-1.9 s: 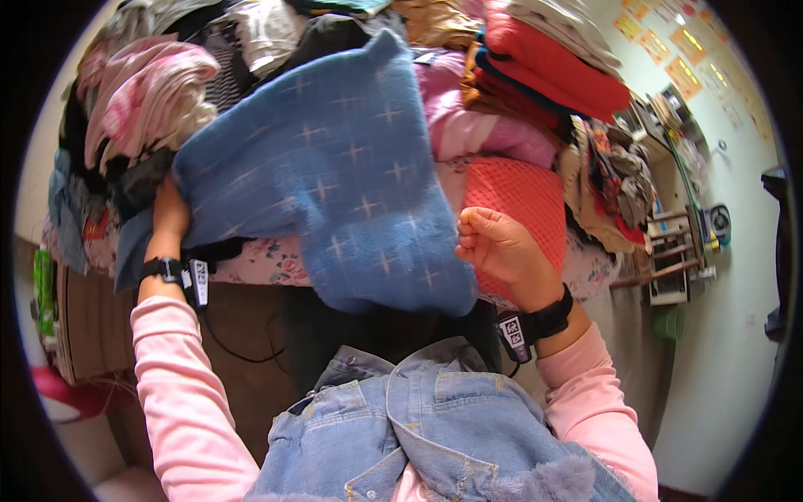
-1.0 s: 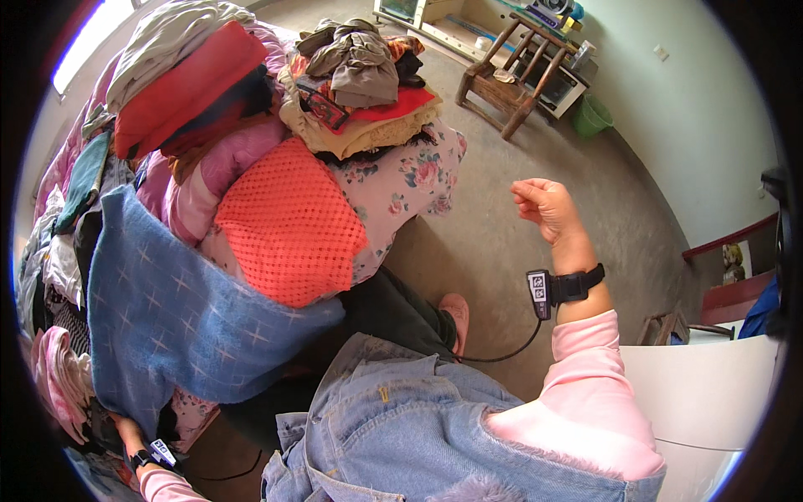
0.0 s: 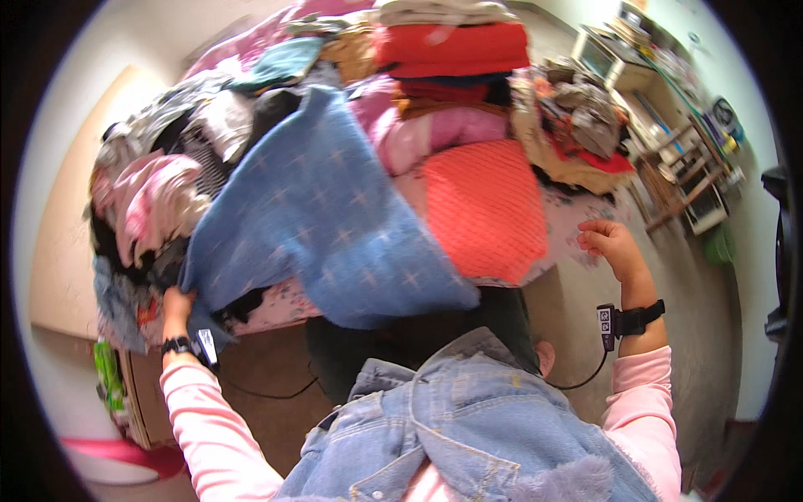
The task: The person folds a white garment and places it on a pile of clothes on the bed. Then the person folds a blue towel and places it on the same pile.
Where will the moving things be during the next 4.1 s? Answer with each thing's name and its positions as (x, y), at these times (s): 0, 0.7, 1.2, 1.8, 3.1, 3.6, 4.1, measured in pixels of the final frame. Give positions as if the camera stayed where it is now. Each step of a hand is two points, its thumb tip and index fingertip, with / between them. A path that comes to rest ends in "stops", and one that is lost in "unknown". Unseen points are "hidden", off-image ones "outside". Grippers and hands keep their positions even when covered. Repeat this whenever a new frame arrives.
fuzzy blue sweater with white stars: (320, 220) (310, 207) (286, 222) (282, 226) (308, 194) (307, 197) (301, 195)
left hand: (194, 291)/(184, 291) (178, 305)/(179, 294) (197, 335)/(191, 323) (175, 363)/(170, 350) (259, 303)/(243, 256) (231, 299)/(214, 275) (208, 323)/(191, 308)
right hand: (585, 233)/(579, 227) (346, 225)/(339, 222) (311, 221)/(282, 203) (321, 220)/(290, 201) (243, 244)/(267, 220) (259, 238)/(268, 227) (238, 236)/(243, 197)

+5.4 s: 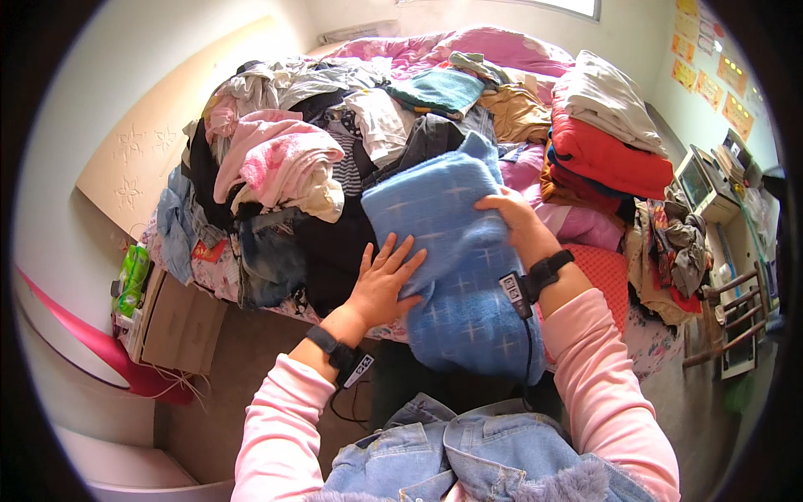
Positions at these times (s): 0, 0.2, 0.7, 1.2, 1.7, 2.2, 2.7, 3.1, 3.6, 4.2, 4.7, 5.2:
fuzzy blue sweater with white stars: (458, 257) (462, 258) (459, 261) (464, 264) (460, 286) (474, 342) (474, 367) (464, 323) (448, 232) (445, 229) (450, 237) (451, 244)
left hand: (414, 298)/(424, 252) (410, 289)/(430, 248) (401, 282)/(423, 246) (410, 324)/(404, 310) (425, 361)/(441, 347) (394, 435)/(435, 398) (364, 398)/(399, 349) (362, 334)/(379, 288) (414, 272)/(381, 218) (407, 204)/(402, 195) (392, 200)/(390, 209) (401, 201)/(419, 214)
right hand: (477, 204)/(471, 192) (494, 230)/(491, 221) (498, 230)/(515, 222) (533, 320)/(534, 300) (518, 388)/(507, 372) (565, 384)/(538, 352) (604, 372)/(567, 326) (608, 311)/(562, 274) (515, 257)/(524, 247) (479, 202)/(480, 188) (490, 189)/(491, 193) (502, 189)/(490, 207)

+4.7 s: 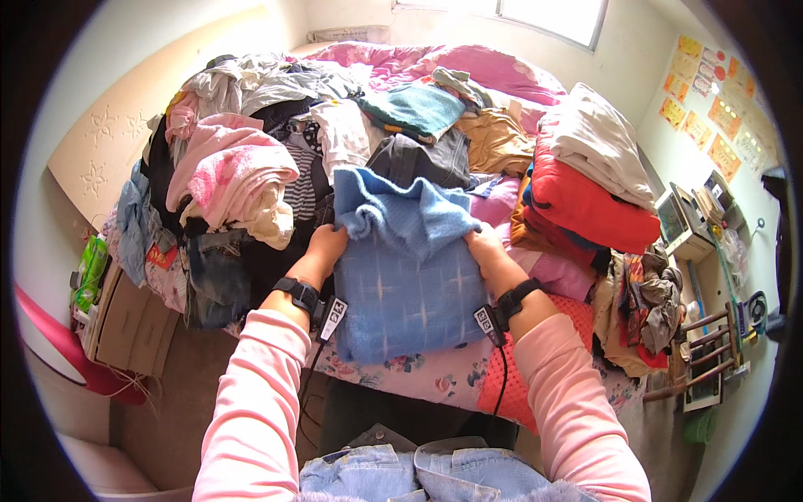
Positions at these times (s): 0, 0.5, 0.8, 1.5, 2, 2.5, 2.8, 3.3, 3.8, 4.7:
fuzzy blue sweater with white stars: (408, 270) (407, 278) (408, 275) (432, 314) (424, 350) (428, 344) (426, 344) (429, 377) (437, 391) (441, 401)
left hand: (349, 225)/(347, 233) (358, 228)/(376, 243) (355, 228)/(372, 240) (371, 314)/(381, 307) (360, 364)/(370, 353) (362, 353)/(371, 341) (370, 349)/(370, 334) (370, 451)/(370, 435) (425, 420)/(435, 377) (436, 384)/(457, 385)
right hand: (456, 223)/(457, 226) (469, 225)/(454, 241) (453, 217)/(442, 227) (496, 318)/(489, 288) (492, 357)/(482, 348) (489, 337)/(490, 330) (478, 334)/(483, 326) (498, 434)/(493, 415) (491, 450)/(483, 443) (492, 448)/(486, 440)

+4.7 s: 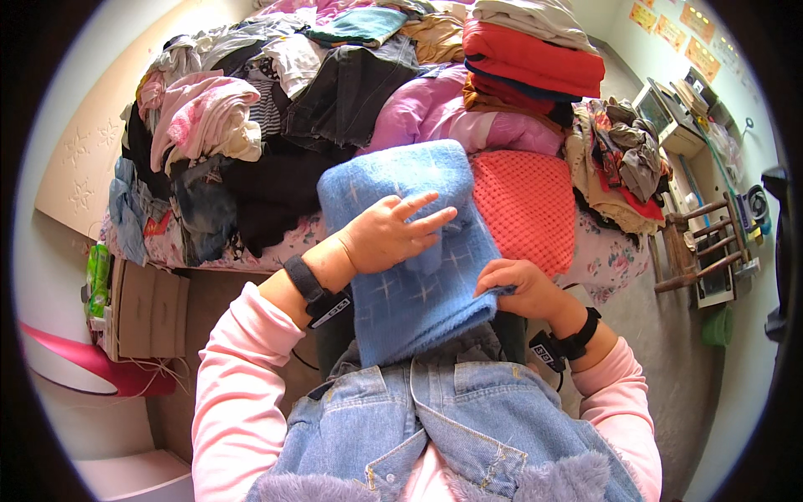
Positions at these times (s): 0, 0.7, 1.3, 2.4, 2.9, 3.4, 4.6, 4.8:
fuzzy blue sweater with white stars: (420, 257) (427, 241) (416, 221) (415, 236) (410, 229) (404, 210) stops
left hand: (412, 241)/(434, 239) (411, 226)/(421, 190) (439, 255)/(449, 234) (424, 261)/(450, 244) (366, 316)/(390, 269) (327, 215)/(349, 216) (352, 217)/(348, 217) (354, 216)/(327, 207)
right hand: (487, 306)/(478, 296) (484, 307)/(475, 294) (481, 297)/(474, 280) (494, 289)/(487, 277) (483, 214)/(475, 204) (461, 156)/(456, 156) (457, 175)/(456, 186) (459, 177)/(458, 183)

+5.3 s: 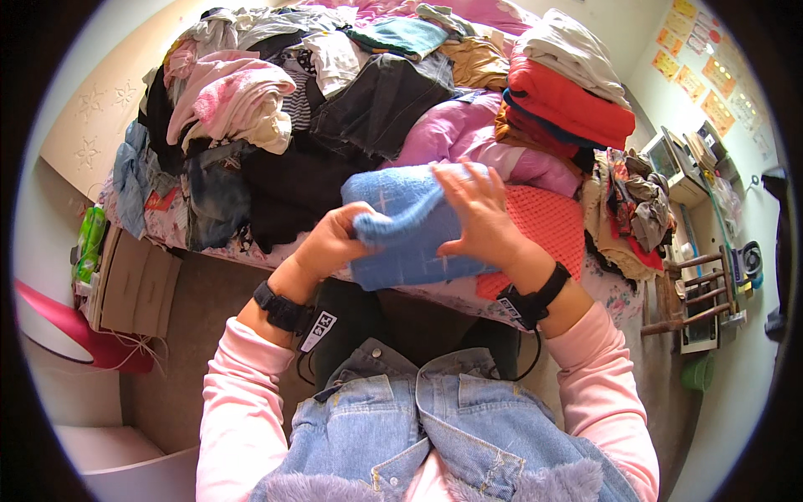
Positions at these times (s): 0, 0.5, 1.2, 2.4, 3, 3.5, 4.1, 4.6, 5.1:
fuzzy blue sweater with white stars: (424, 228) (429, 254) (429, 249) (411, 216) (418, 206) (429, 207) (428, 207) (430, 220) (425, 212)
left hand: (383, 250)/(391, 223) (407, 278)/(426, 236) (419, 221)/(416, 211) (423, 165)/(415, 141) (414, 185)/(403, 170) (405, 176)/(394, 165) (408, 214)/(404, 186) (409, 209)/(411, 198) (424, 232)/(424, 227)
right hand: (444, 243)/(440, 169) (464, 330)/(459, 320) (460, 312)/(450, 295) (421, 237)/(436, 222) (398, 185)/(392, 168) (401, 234)/(405, 245) (368, 221)/(363, 203) (432, 220)/(429, 195) (439, 214)/(435, 186)

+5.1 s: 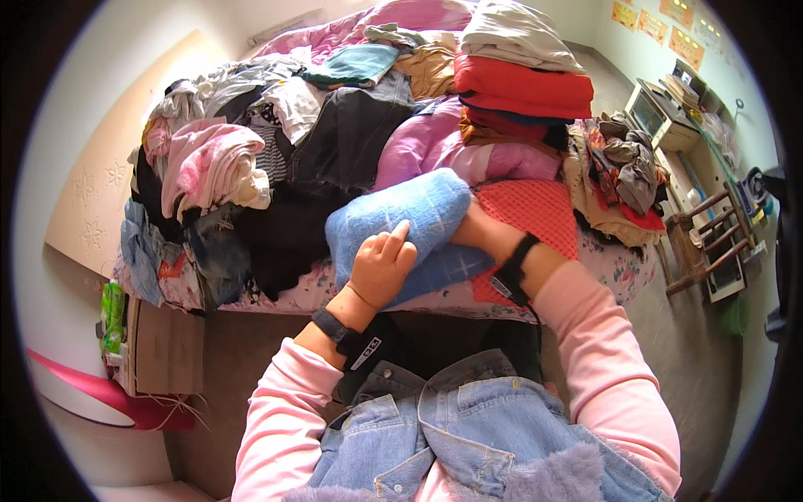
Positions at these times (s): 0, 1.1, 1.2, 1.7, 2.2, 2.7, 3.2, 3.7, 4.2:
left hand: (407, 253)/(405, 249) (371, 282)/(371, 253) (370, 275)/(377, 248) (373, 274)/(378, 254) (375, 273)/(382, 254) (369, 282)/(381, 261) (392, 287)/(386, 267) (446, 249)/(439, 217) (438, 279)/(442, 234)
right hand: (426, 230)/(416, 204) (452, 281)/(439, 262) (430, 287)/(417, 269) (376, 265)/(371, 242) unknown

